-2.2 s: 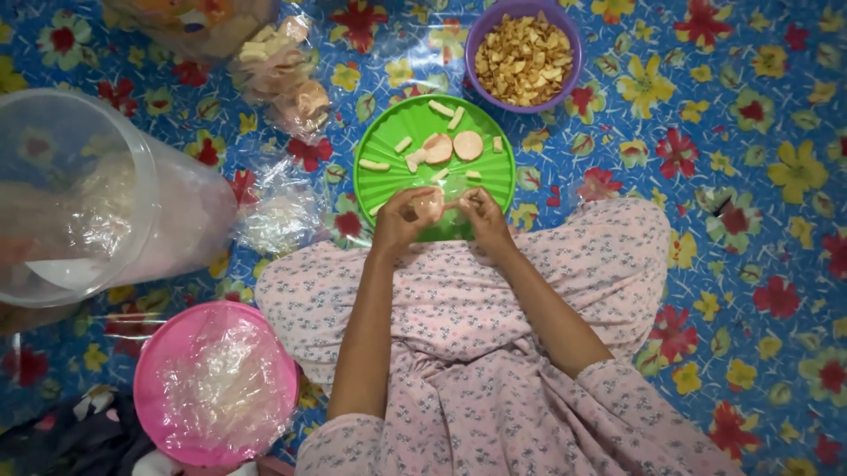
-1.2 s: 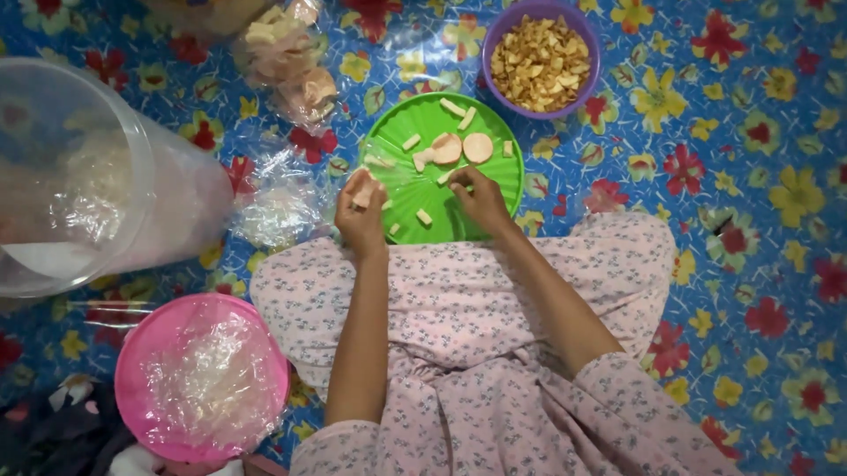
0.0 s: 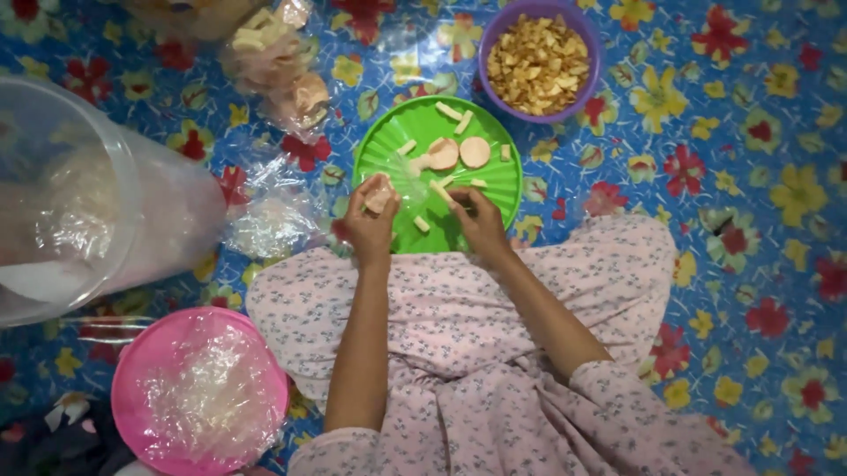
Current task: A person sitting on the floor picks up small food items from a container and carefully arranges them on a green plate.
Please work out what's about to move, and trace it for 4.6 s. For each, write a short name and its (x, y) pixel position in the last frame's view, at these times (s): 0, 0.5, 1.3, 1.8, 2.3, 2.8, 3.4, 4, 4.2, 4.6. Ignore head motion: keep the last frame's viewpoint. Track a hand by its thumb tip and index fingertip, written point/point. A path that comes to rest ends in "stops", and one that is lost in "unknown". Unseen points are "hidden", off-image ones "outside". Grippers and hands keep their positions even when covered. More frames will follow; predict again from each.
small clear bag with round crackers: (381, 194) (409, 204) (421, 205) (412, 201) (427, 205) (438, 209) (443, 209) (438, 216) (429, 215) (379, 204)
long pale snack stick: (442, 193) (454, 205) (456, 201) (455, 200) (451, 201) (457, 202) hidden hidden hidden hidden
left hand: (393, 200)/(372, 177) (429, 216)/(416, 188) (438, 220)/(426, 186) (428, 209)/(412, 182) (447, 223)/(433, 188) (446, 225)/(444, 197) (444, 227)/(433, 184) (449, 231)/(441, 196) (443, 228)/(434, 192) (398, 202)/(371, 180)
right hand: (449, 206)/(448, 195) (465, 215)/(464, 203) (468, 212)/(467, 201) (463, 213)/(465, 199) (460, 215)/(463, 204) (463, 215)/(469, 210) (468, 214)/(471, 212) (468, 213)/(470, 209) (457, 213)/(459, 208) (446, 207)/(447, 197)

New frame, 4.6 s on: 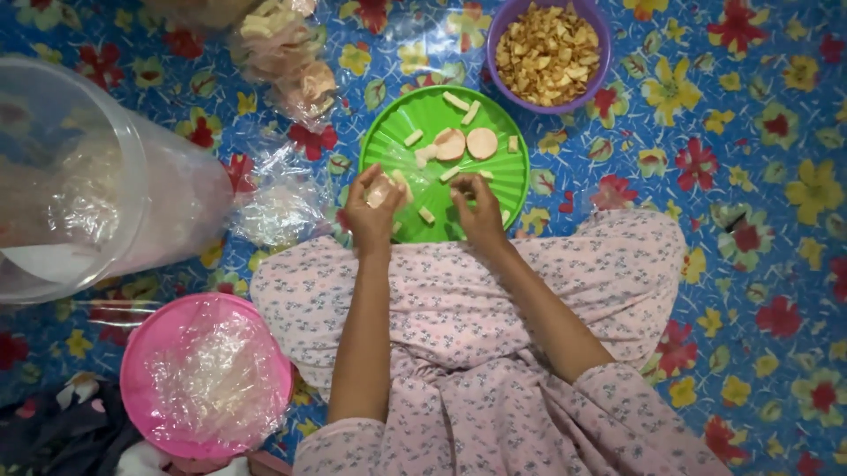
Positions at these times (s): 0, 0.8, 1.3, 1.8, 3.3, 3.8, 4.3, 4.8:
small clear bag with round crackers: (384, 190) (421, 201) (430, 202) (428, 204) (441, 218) (438, 218) (443, 219) (296, 11)
short pale snack stick: (426, 214) (462, 199) (459, 199) (451, 200) hidden hidden hidden hidden
left hand: (403, 189)/(376, 166) (438, 216)/(424, 182) (441, 215)/(433, 183) (442, 207)/(427, 168) (439, 219)/(437, 214) (434, 214)/(429, 214) (436, 214)/(434, 213) (272, 43)/(266, 33)
right hand: (450, 194)/(452, 184) (468, 206)/(466, 196) (464, 208)/(467, 198) (463, 206)/(468, 199) (452, 220)/(454, 214) (453, 217)/(456, 217) (454, 216)/(456, 217) (416, 311)/(411, 274)

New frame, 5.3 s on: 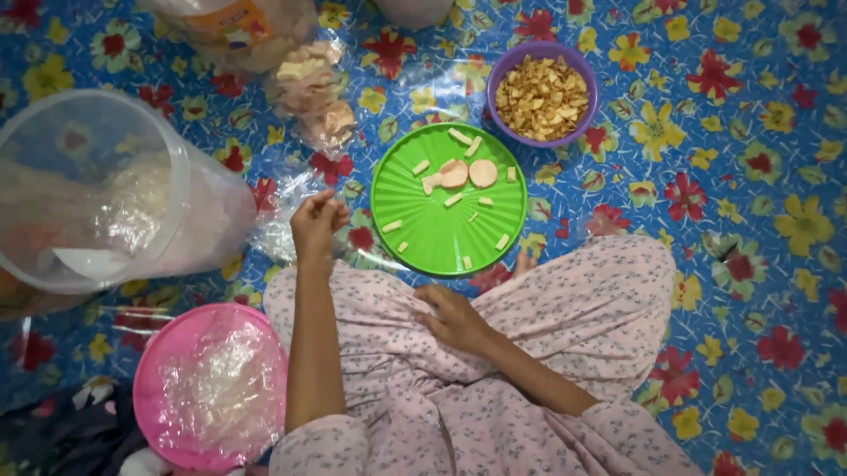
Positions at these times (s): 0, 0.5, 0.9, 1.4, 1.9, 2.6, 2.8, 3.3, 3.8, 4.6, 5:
small clear bag for snack sticks: hidden hidden hidden hidden hidden (295, 202) (297, 200) (345, 201) (454, 228) (476, 227) (472, 225)
left hand: (332, 202)/(330, 192) (287, 221)/(275, 213) (347, 227)/(348, 216) (352, 229)/(356, 222) (293, 219)/(287, 209) (327, 234)/(307, 211) (318, 228)/(313, 220) (339, 200)/(339, 206) (448, 236)/(442, 217) (455, 231)/(448, 209) (443, 228)/(438, 207)
right hand: (418, 318)/(413, 297) (417, 365)/(407, 356) (400, 352)/(400, 349) (416, 367)/(398, 336) (416, 390)/(400, 331) (424, 388)/(406, 333) (423, 371)/(410, 336) (420, 381)/(406, 335) (485, 240)/(483, 241) (502, 218)/(501, 214) (495, 225)/(496, 220)

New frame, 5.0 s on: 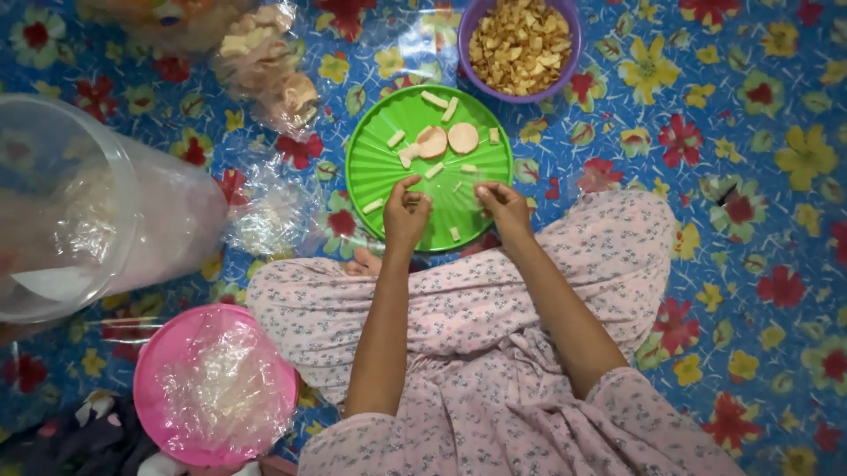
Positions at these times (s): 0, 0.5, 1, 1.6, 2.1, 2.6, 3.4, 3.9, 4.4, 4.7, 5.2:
small clear bag for snack sticks: (454, 194) (453, 208) (449, 215) (447, 208) (445, 201) (448, 195) (433, 199) (373, 185) (416, 192) (434, 204) (442, 211)
pale snack stick: (434, 169) (434, 169) (434, 169) (434, 169) (434, 169) (434, 169) (434, 169) (428, 174) (441, 185) (449, 198) (445, 204)
left hand: (424, 201)/(416, 179) (452, 218)/(450, 208) (446, 218)/(445, 216) (445, 219)/(437, 220) (440, 197)/(425, 180) (428, 196)/(420, 175) (430, 205)/(421, 197) (369, 194)/(360, 190) (412, 197)/(402, 190) (428, 207)/(421, 199) (438, 214)/(433, 201)
right hand: (479, 192)/(479, 186) (447, 217)/(451, 210) (448, 226)/(453, 220) (456, 213)/(459, 214) (463, 211)/(457, 204) (465, 211)/(460, 205) (445, 210)/(437, 199) (439, 180)/(426, 169) (442, 192)/(438, 180) (451, 203)/(449, 194) (458, 204)/(453, 197)

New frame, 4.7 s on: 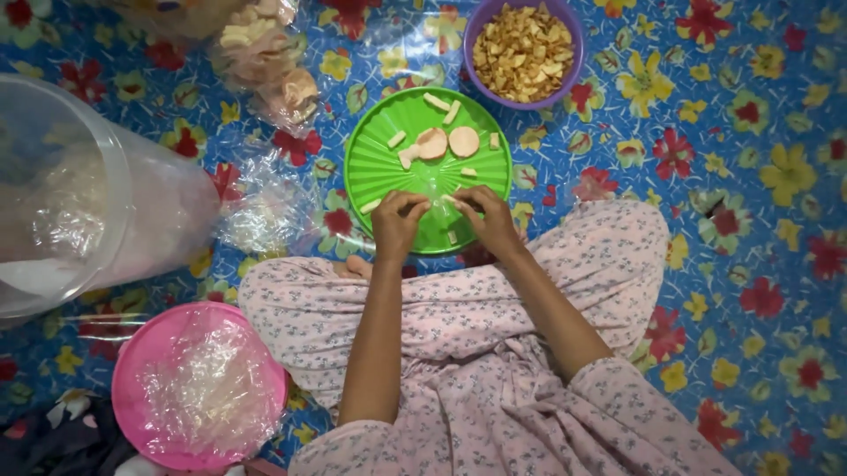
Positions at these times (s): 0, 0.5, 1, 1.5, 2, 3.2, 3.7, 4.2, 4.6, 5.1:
small clear bag for snack sticks: (438, 205) (445, 212) (448, 207) (439, 196) (425, 191) (429, 199) (439, 206) (441, 206) (450, 202) (437, 191)
pale snack stick: (437, 102) (437, 102) (437, 102) (437, 102) (427, 103) (452, 191) (450, 202) (446, 205) hidden hidden
left hand: (432, 208)/(425, 200) (441, 215)/(437, 202) (442, 211)/(440, 203) (433, 207)/(431, 199) (418, 199)/(413, 192) (421, 201)/(413, 187) (434, 209)/(430, 192) (445, 222)/(443, 189) (451, 217)/(455, 189) (429, 199)/(426, 189)
right hand: (455, 204)/(453, 195) (462, 205)/(457, 199) (459, 208)/(459, 202) (452, 187)/(456, 177) (435, 121)/(424, 103) (458, 198)/(456, 190) (460, 207)/(457, 199) (456, 209)/(459, 197) (462, 199)/(463, 196) (464, 185)/(466, 177)

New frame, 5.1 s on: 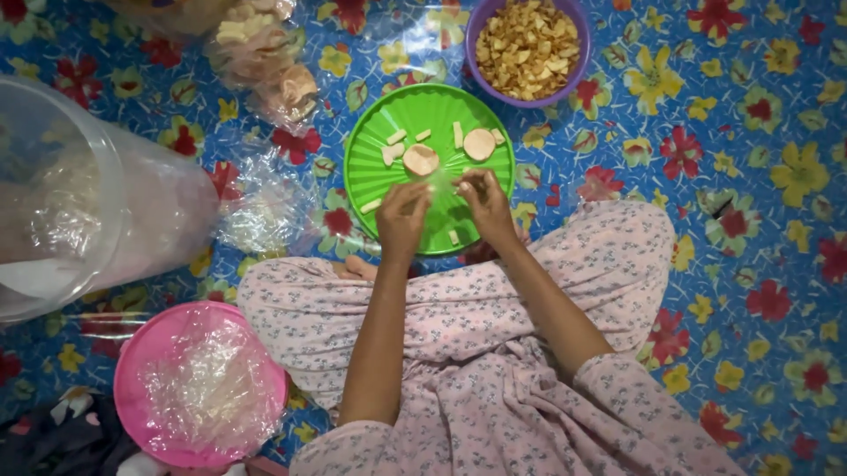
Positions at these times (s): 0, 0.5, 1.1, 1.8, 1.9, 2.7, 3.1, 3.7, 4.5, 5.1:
small clear bag for snack sticks: (437, 189) (348, 183) (408, 197) (438, 202) (440, 200) (448, 200) (439, 190) (351, 185) (376, 183) (420, 198)
pale snack stick: (458, 135) (458, 135) (458, 135) (458, 135) (458, 135) (458, 135) (458, 135) (458, 135) (445, 131) (462, 174)
pale snack stick: (371, 205) (404, 199) (449, 191) (452, 195) (452, 194) hidden hidden hidden hidden hidden
left hand: (428, 197)/(425, 187) (344, 189)/(335, 185) (415, 195)/(402, 176) (441, 209)/(435, 175) (442, 210)/(436, 176) (451, 212)/(454, 187) (437, 197)/(432, 181) (343, 188)/(329, 184) (373, 184)/(360, 174) (422, 200)/(412, 180)
right hand: (464, 183)/(466, 174) (377, 224)/(369, 214) (453, 196)/(451, 184) (464, 196)/(465, 183) (464, 194)/(463, 185) (470, 187)/(469, 184) (465, 188)/(469, 176) (406, 220)/(400, 212) (448, 141)/(442, 120) (472, 174)/(480, 166)

